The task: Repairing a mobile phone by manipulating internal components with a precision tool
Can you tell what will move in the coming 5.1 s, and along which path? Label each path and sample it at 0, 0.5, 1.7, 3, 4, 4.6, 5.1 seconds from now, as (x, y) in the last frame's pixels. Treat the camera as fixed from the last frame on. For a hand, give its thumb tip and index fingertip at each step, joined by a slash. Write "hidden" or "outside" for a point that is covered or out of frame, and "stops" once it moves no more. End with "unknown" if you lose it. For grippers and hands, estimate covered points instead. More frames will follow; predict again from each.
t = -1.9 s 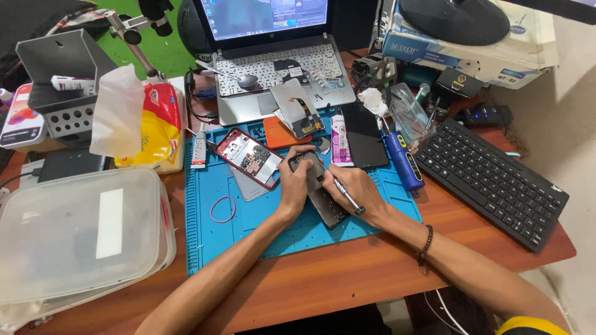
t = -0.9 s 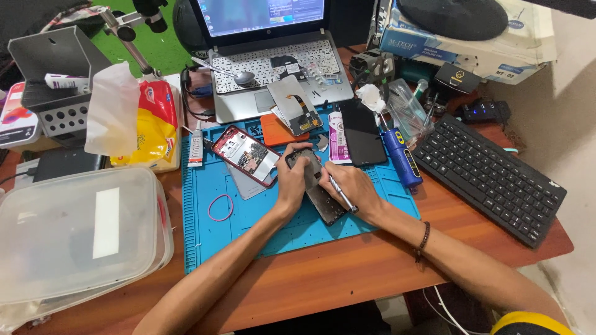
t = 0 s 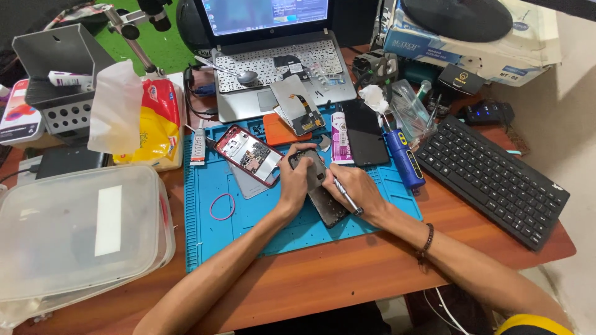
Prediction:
dark gray phone chassis: (319, 188) (320, 191) (320, 190) (320, 178) (332, 181) stops
silver precision screwdriver: (343, 191) (341, 183) (342, 187) (357, 179) (369, 167) stops
left hand: (308, 159)/(317, 146) (309, 163)/(316, 150) (310, 162)/(317, 149) (319, 148)/(297, 125) (277, 92)/(265, 107) (284, 95)/(272, 104) (283, 94)/(271, 105)
right hand: (325, 173)/(335, 185) (323, 167)/(333, 177) (324, 169)/(333, 179) (329, 162)/(334, 180) (340, 148)/(342, 174) stops

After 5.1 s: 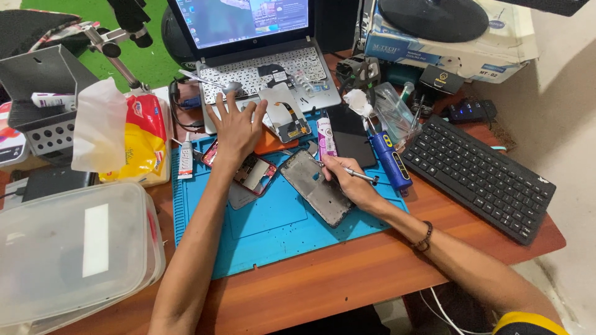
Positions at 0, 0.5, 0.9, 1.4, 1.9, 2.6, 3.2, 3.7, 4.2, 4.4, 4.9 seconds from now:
dark gray phone chassis: (316, 188) (316, 188) (316, 188) (316, 188) (312, 192) (298, 194) (301, 196) (302, 200) (303, 202) stops
silver precision screwdriver: (351, 172) (352, 171) (352, 172) (356, 172) (352, 178) (336, 197) (332, 195) stops
left hand: (265, 103)/(255, 115) (264, 103)/(254, 117) (256, 95)/(245, 113) (273, 136)/(275, 135) (308, 163)/(296, 162) (287, 170)/(289, 150) (291, 171)/(291, 150) (289, 169)/(294, 155) (289, 168)/(297, 157) stops
right hand: (321, 154)/(324, 180) (323, 154)/(326, 180) (322, 155)/(325, 182) (328, 153)/(329, 180) (318, 155)/(323, 184) (309, 177)/(320, 191) stops

